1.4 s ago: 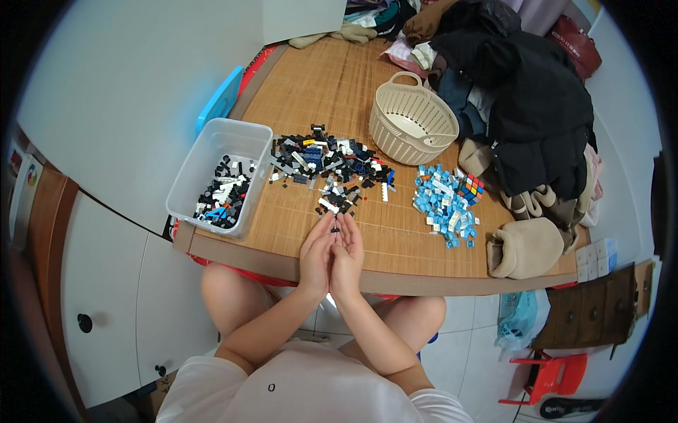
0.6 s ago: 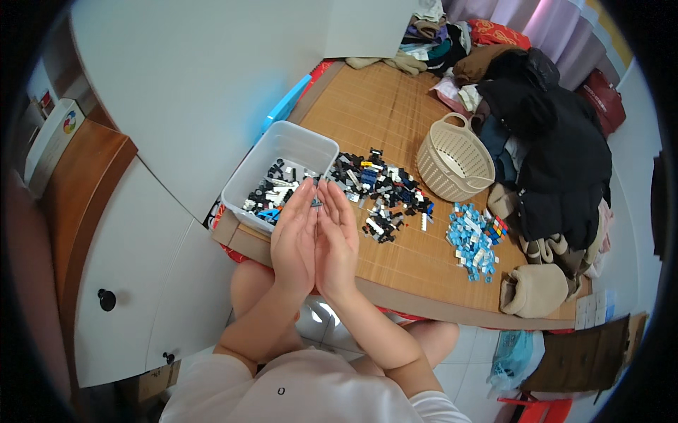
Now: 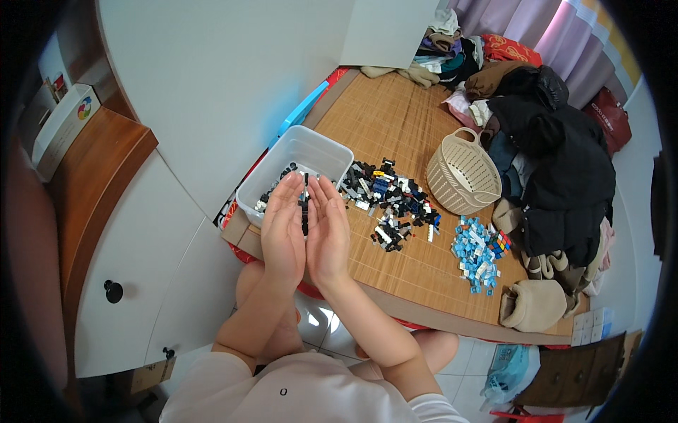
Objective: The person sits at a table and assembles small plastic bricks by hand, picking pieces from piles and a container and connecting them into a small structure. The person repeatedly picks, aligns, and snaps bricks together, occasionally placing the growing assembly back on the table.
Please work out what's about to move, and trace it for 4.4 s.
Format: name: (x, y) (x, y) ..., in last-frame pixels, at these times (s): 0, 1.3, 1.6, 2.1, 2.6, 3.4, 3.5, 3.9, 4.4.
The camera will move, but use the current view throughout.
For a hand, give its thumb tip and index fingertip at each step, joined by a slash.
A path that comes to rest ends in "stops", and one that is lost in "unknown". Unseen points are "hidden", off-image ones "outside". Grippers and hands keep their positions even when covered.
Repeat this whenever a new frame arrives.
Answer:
handful of small black bricks: hidden (384, 244) (384, 244) (382, 249) (379, 252) (383, 254) (383, 254) (387, 251) (327, 213)
left hand: (291, 203)/(293, 177) (365, 242)/(361, 225) (373, 246)/(370, 228) (379, 253)/(380, 236) (377, 256)/(381, 241) (378, 257)/(382, 243) (379, 257)/(382, 243) (377, 261)/(383, 243) (311, 235)/(317, 203)
right hand: (336, 199)/(322, 178) (398, 259)/(406, 243) (385, 260)/(397, 241) (378, 262)/(395, 243) (376, 265)/(391, 245) (380, 265)/(388, 248) (378, 267)/(388, 247) (380, 272)/(391, 248) (326, 237)/(333, 207)

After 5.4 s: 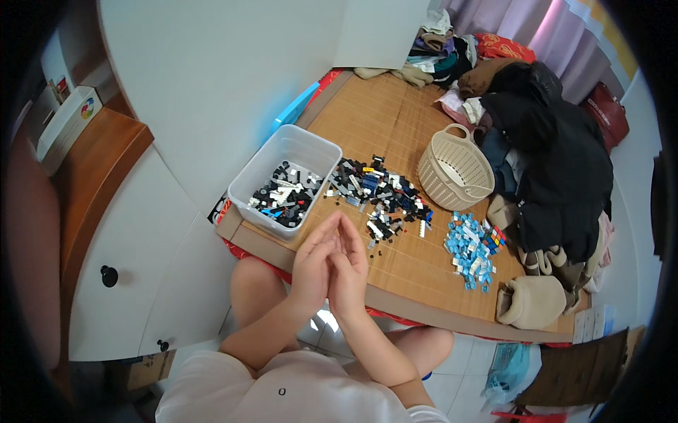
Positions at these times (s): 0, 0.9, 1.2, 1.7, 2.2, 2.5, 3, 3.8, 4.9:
handful of black, grey and white bricks: hidden (377, 236) (377, 245) (375, 251) (376, 253) (376, 253) (377, 255) (375, 252) (289, 199)
left hand: (332, 243)/(337, 216) (371, 244)/(373, 229) (372, 250)/(374, 233) (362, 258)/(367, 242) (371, 259)/(374, 243) (371, 259)/(373, 242) (372, 260)/(374, 246) (368, 259)/(372, 243) (275, 217)/(277, 187)
right hand: (332, 249)/(344, 219) (378, 247)/(388, 227) (376, 260)/(383, 240) (375, 270)/(385, 250) (372, 268)/(385, 246) (373, 267)/(384, 245) (374, 265)/(383, 245) (375, 264)/(382, 244) (298, 217)/(301, 187)

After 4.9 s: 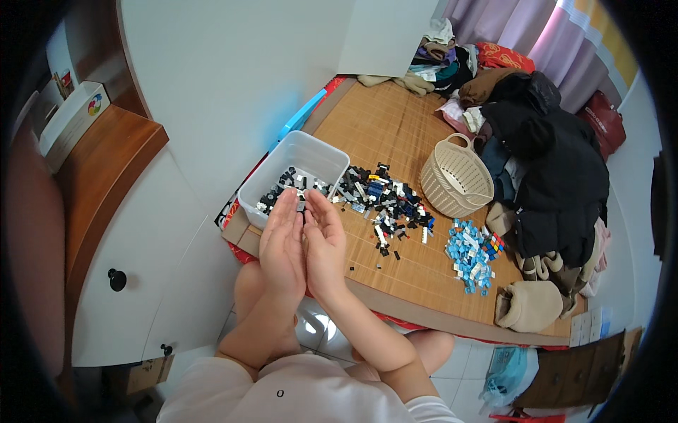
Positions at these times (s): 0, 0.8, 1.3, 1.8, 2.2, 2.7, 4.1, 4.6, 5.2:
handful of dark bricks: hidden (383, 249) (379, 247) (378, 266) (378, 267) (379, 267) (366, 250) (312, 209) hidden
left hand: (287, 222)/(289, 193) (356, 247)/(357, 228) (370, 238)/(371, 226) (377, 256)/(380, 241) (366, 270)/(366, 252) (375, 270)/(376, 257) (350, 255)/(353, 233) (293, 221)/(296, 194) (281, 216)/(283, 191)
right hand: (309, 223)/(312, 194) (384, 261)/(393, 242) (381, 260)/(394, 242) (380, 276)/(388, 254) (375, 285)/(390, 265) (370, 277)/(387, 259) (362, 258)/(373, 235) (315, 218)/(321, 193) (325, 208)/(317, 188)

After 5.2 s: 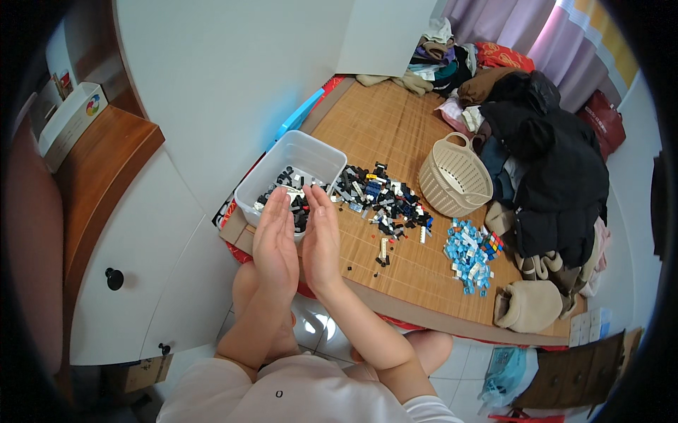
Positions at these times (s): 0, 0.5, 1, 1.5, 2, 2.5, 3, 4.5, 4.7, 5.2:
heap of mixed black and white bricks: (398, 217) (398, 217) (398, 217) (396, 216) (382, 223) (377, 248) (381, 239) stops
left hand: (277, 216)/(280, 191) (339, 278)/(349, 272) (365, 259)/(372, 250) (378, 226)/(380, 207) (378, 226)/(379, 208) (348, 246)/(357, 236) (351, 279)/(347, 259) (369, 263)/(372, 251) (369, 264)/(371, 251) (367, 271)/(368, 255)
right hand: (322, 208)/(314, 188) (385, 272)/(389, 256) (381, 262)/(386, 245) (410, 216)/(426, 211) (392, 219)/(392, 209) (398, 261)/(402, 244) (371, 286)/(384, 265) (371, 276)/(382, 256) stops

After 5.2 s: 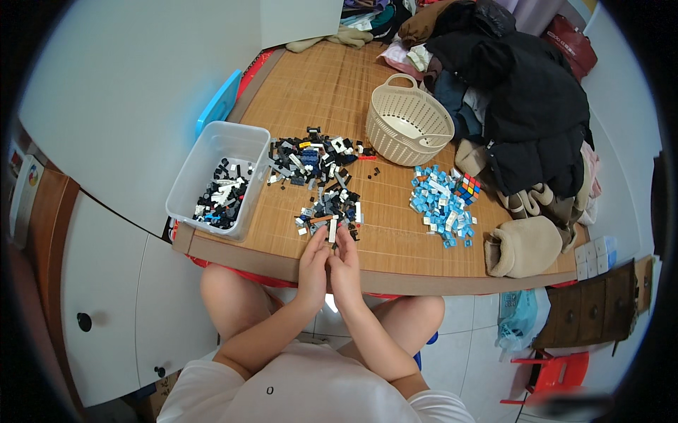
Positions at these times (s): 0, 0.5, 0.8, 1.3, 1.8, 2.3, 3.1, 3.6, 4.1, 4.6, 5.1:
handful of long white and black bricks: (333, 232) (331, 230) (335, 236) (319, 233) (326, 235) (321, 230) (218, 202) hidden hidden hidden hidden
left hand: (325, 248)/(325, 229) (324, 239)/(324, 226) (323, 249)/(322, 229) (311, 245)/(308, 225) (320, 244)/(319, 228) (309, 243)/(311, 224) (194, 226)/(202, 196) (212, 231)/(220, 199) (296, 242)/(298, 227) (320, 244)/(319, 229) (331, 240)/(332, 225)
right hand: (331, 255)/(340, 228) (329, 250)/(338, 227) (329, 260)/(341, 234) (315, 254)/(328, 227) (321, 252)/(332, 227) (316, 254)/(327, 223) (218, 227)/(227, 186) (245, 233)/(253, 190) (353, 266)/(368, 241) (341, 255)/(357, 228) (333, 248)/(346, 223)

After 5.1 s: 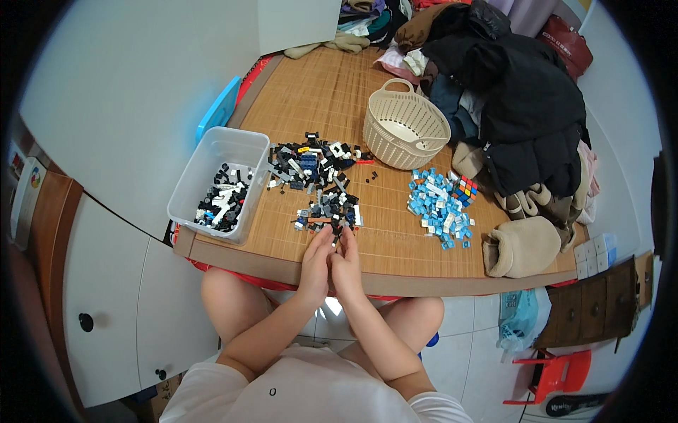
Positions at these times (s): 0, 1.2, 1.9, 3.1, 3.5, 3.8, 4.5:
handful of tiny black bricks: (336, 234) (336, 235) (328, 232) (220, 220) hidden hidden hidden
left hand: (329, 243)/(330, 228) (325, 239)/(330, 226) (317, 241)/(323, 225) (202, 231)/(202, 202) (205, 229)/(207, 201) (208, 229)/(209, 200) (287, 233)/(286, 215)
right hand: (331, 251)/(345, 227) (333, 251)/(341, 228) (328, 254)/(334, 228) (223, 234)/(229, 195) (237, 236)/(242, 199) (240, 236)/(244, 201) (335, 277)/(349, 250)

